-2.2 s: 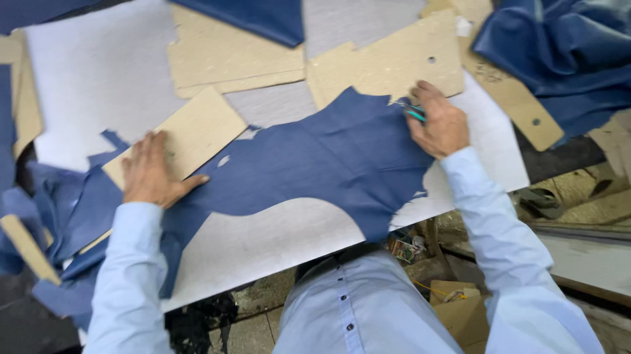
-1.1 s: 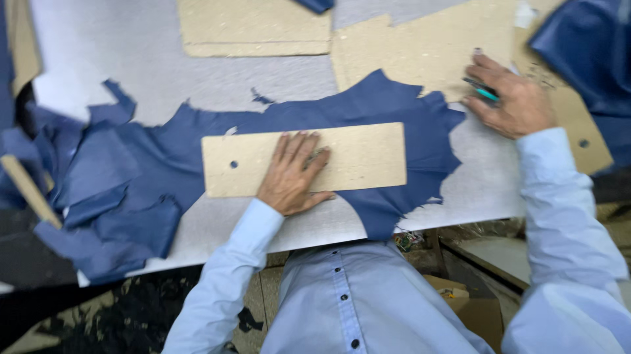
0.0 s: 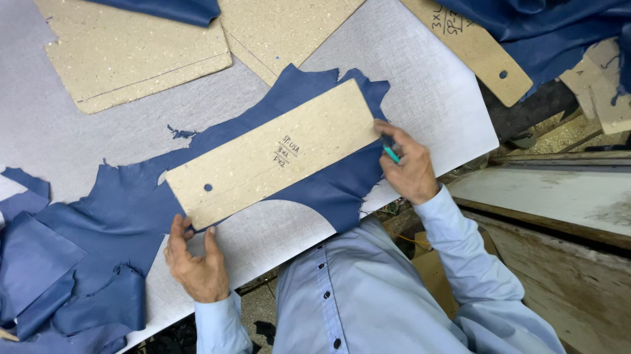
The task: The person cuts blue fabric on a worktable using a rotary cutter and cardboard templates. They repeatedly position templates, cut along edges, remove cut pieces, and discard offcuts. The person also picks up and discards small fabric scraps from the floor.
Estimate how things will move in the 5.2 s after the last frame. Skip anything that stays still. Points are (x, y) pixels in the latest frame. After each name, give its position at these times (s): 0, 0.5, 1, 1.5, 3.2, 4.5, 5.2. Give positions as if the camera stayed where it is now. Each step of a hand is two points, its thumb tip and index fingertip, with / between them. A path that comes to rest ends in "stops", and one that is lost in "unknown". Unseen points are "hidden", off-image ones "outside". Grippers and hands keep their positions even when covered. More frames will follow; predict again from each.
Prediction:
rectangular cardboard template: (274, 154) (284, 142) (287, 140) (276, 146) (278, 135) (296, 138) (278, 151)
green-handled cutter: (389, 150) (403, 149) (404, 149) (406, 148) hidden hidden (394, 64)
left hand: (214, 231)/(180, 217) (211, 220)/(190, 209) (209, 216)/(187, 201) (204, 219)/(196, 206) (224, 193)/(208, 180) (292, 167)/(238, 163) (279, 178)/(213, 171)
right hand: (388, 158)/(380, 127) (398, 148)/(386, 131) (401, 148)/(390, 135) (397, 148)/(390, 130) (346, 127)/(336, 109) (211, 162)/(184, 147) (420, 57)/(405, 56)

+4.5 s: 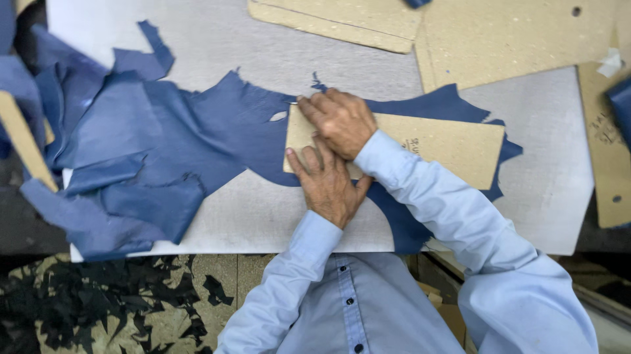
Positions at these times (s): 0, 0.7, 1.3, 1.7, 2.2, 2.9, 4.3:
rectangular cardboard template: (396, 148) (374, 150) (361, 141) (366, 142) (400, 142) (404, 146) (389, 153)
green-handled cutter: hidden (529, 135) (497, 134) (481, 222) (430, 205) (361, 181) (516, 213)
left hand: (374, 170)/(328, 139) (358, 174)/(310, 135) (425, 170)/(457, 142) (429, 170)/(461, 138) (342, 149)/(347, 134) (321, 129)/(351, 114) (302, 140)/(348, 120)
right hand: (313, 125)/(301, 99) (557, 143)/(545, 135) (494, 155)/(501, 143) (481, 231)/(490, 218) (441, 181)/(450, 169) (375, 193)/(372, 185) (500, 212)/(507, 207)

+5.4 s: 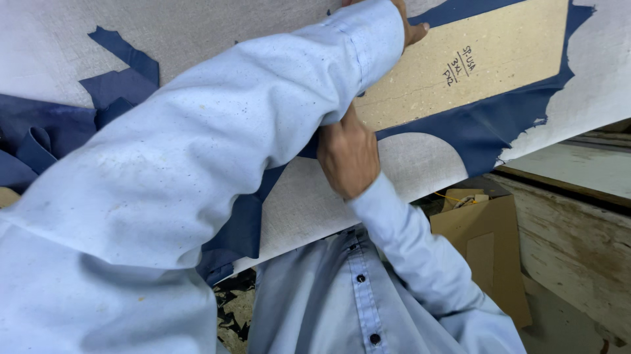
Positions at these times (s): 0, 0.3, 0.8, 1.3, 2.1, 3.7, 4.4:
rectangular cardboard template: (458, 64) (442, 60) (436, 52) outside outside stops
green-handled cutter: (448, 157) (404, 178) (409, 165) (501, 128) (554, 10) hidden (484, 115)
rectangular blue fabric panel: hidden hidden hidden (409, 68) (416, 60) (464, 79) (420, 105)
blue fabric panel with red stamp: (129, 166) (129, 166) (129, 166) (129, 166) (129, 166) (129, 166) outside
left hand: (398, 51)/(401, 37) (387, 39)/(404, 24) (363, 126)/(369, 20) (172, 62)/(151, 62) (434, 297)/(404, 278) (284, 160)/(266, 142) (23, 217)/(5, 202)
right hand: (329, 131)/(329, 116) (402, 194)/(409, 175) (396, 164)/(408, 144) (488, 117)/(501, 98) (520, 24)/(550, 10) (567, 41)/(583, 29) (449, 99)/(475, 54)

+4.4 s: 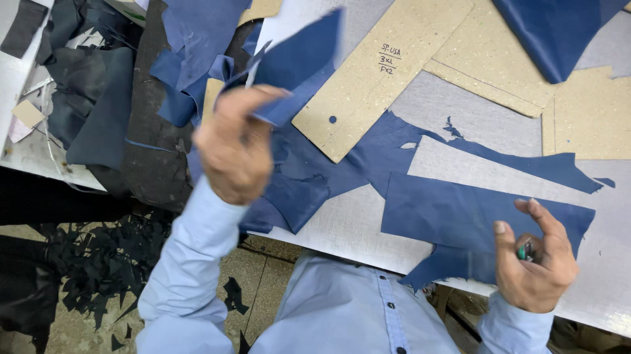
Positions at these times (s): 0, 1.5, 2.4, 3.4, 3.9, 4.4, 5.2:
green-handled cutter: (524, 252) (576, 225) hidden hidden hidden hidden (429, 243)
rectangular blue fabric panel: (478, 218) (471, 228) (511, 225) (568, 194) outside outside hidden
blue fabric panel with red stamp: (294, 67) (467, 217) (497, 218) (542, 169) outside outside outside
left hand: (260, 109)/(268, 97) (389, 184)/(389, 166) (531, 202)/(526, 191) (429, 182)/(435, 165) (432, 66)/(425, 67) outside (350, 139)/(322, 77)
right hand: (502, 226)/(535, 207) (547, 219)/(566, 237) (502, 243)/(500, 210) (578, 176)/(594, 126) outside unknown

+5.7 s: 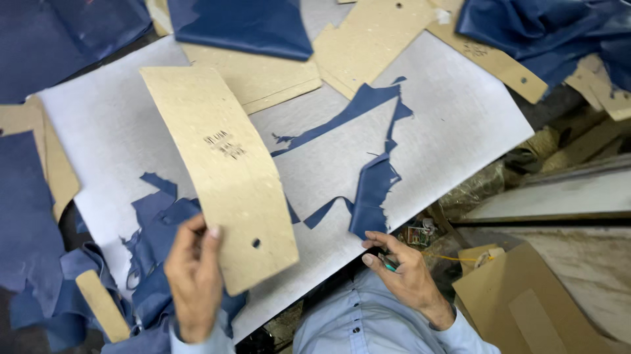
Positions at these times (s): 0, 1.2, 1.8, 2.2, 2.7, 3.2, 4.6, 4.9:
rectangular cardboard template: (223, 172) (531, 317) stops
green-handled cutter: (387, 264) (465, 291) (384, 161) (394, 136) (400, 99) (417, 147) (349, 179) (342, 183)
jagged blue fabric offcut: (373, 192) (373, 192) (371, 198) (367, 174) (325, 124) (350, 169) (348, 179) (346, 181)
left hand: (221, 232)/(222, 220) (405, 346)/(387, 351) (373, 227)/(356, 229) (342, 182)/(336, 203) (288, 156)/(284, 173) (336, 209)/(317, 204) (350, 208)/(308, 161) (350, 213)/(309, 163)
right hand: (368, 258)/(368, 233) (453, 286)/(457, 276) (379, 166)/(382, 153) (380, 148)/(380, 135) (377, 113)/(378, 112) (402, 161)/(402, 144) (367, 182)/(357, 173) (347, 193)/(338, 178)

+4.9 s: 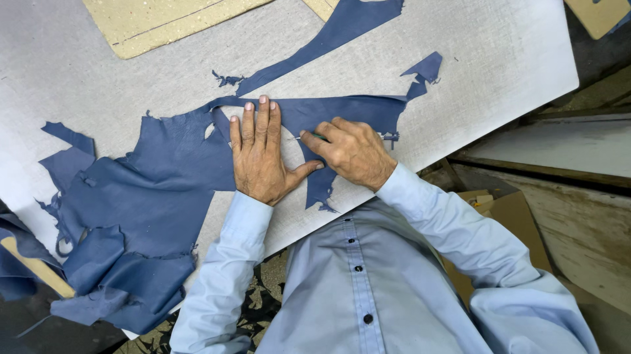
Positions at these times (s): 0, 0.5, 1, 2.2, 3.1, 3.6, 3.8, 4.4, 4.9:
green-handled cutter: (311, 137) (455, 129) (394, 104) (283, 102) (344, 177) (368, 152) (372, 129) (370, 156) (369, 138)
jagged blue fabric offcut: (317, 133) (320, 154) (323, 149) (366, 143) (334, 154) (363, 133) (362, 128) (371, 131) (360, 135)
small tapered blue fabric strip: hidden (330, 123) (327, 119) (362, 114) (279, 109) (265, 231) (197, 260) outside (12, 177)
left hand: (322, 168)/(272, 106) (318, 179)/(267, 112) (311, 164)/(270, 110) (259, 129)/(264, 105) (264, 116)/(252, 119) (205, 248)/(205, 238) (157, 272)/(156, 259) outside (250, 141)/(207, 125)
right hand: (316, 150)/(305, 132) (423, 130)/(416, 121) (396, 123)/(401, 108) (285, 122)/(289, 106) (323, 176)/(335, 163) (348, 163)/(345, 162) (351, 138)/(354, 138) (348, 159)/(355, 158) (349, 149)/(357, 133)

